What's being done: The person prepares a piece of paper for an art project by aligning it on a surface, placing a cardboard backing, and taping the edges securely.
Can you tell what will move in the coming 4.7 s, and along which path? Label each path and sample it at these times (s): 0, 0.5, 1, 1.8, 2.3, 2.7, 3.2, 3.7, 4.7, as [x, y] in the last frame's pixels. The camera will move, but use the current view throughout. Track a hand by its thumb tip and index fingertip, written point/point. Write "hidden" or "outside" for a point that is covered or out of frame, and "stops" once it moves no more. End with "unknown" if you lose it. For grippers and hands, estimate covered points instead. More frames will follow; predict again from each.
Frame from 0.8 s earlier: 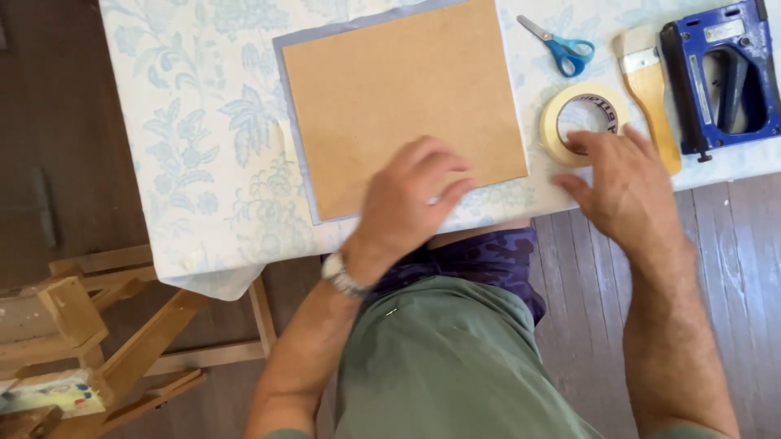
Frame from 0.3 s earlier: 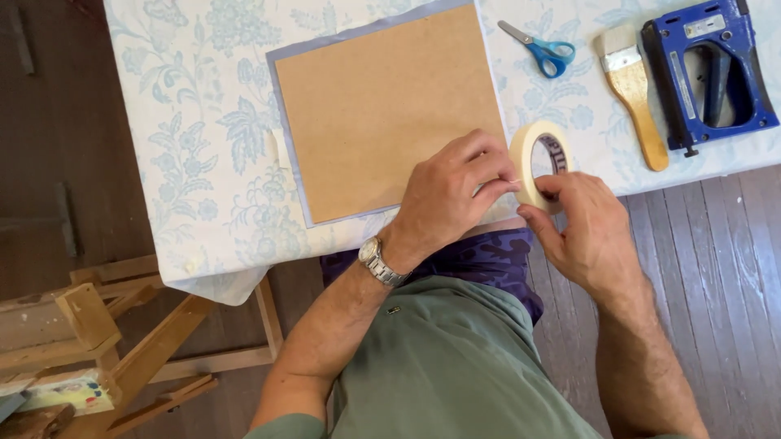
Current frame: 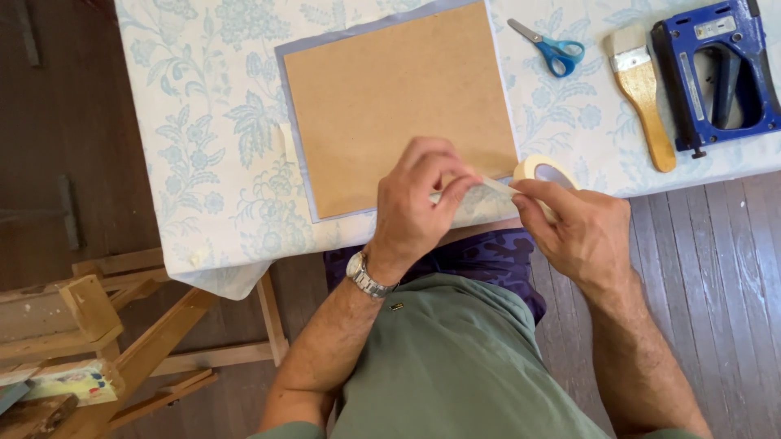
roll of masking tape: [548, 187] [523, 236] [582, 3] hidden hidden hidden hidden hidden hidden
strip of masking tape: [494, 185] [406, 123] [418, 146] [450, 142] [500, 157] [557, 113] [534, 97] [541, 90] [540, 91]
left hand: [483, 173]/[456, 162] [404, 131]/[404, 134] [414, 174]/[413, 148] [414, 172]/[452, 135] [461, 189]/[476, 159] [459, 177]/[458, 142] [531, 127]/[523, 88] [546, 120]/[531, 77] [543, 123]/[531, 80]
right hand: [520, 202]/[522, 186] [492, 263]/[479, 268] [548, 43]/[570, 9] [470, 168]/[487, 155] [530, 150]/[535, 154] [554, 106]/[585, 102] [546, 88]/[572, 87] [544, 86]/[569, 77] [546, 85]/[573, 73]

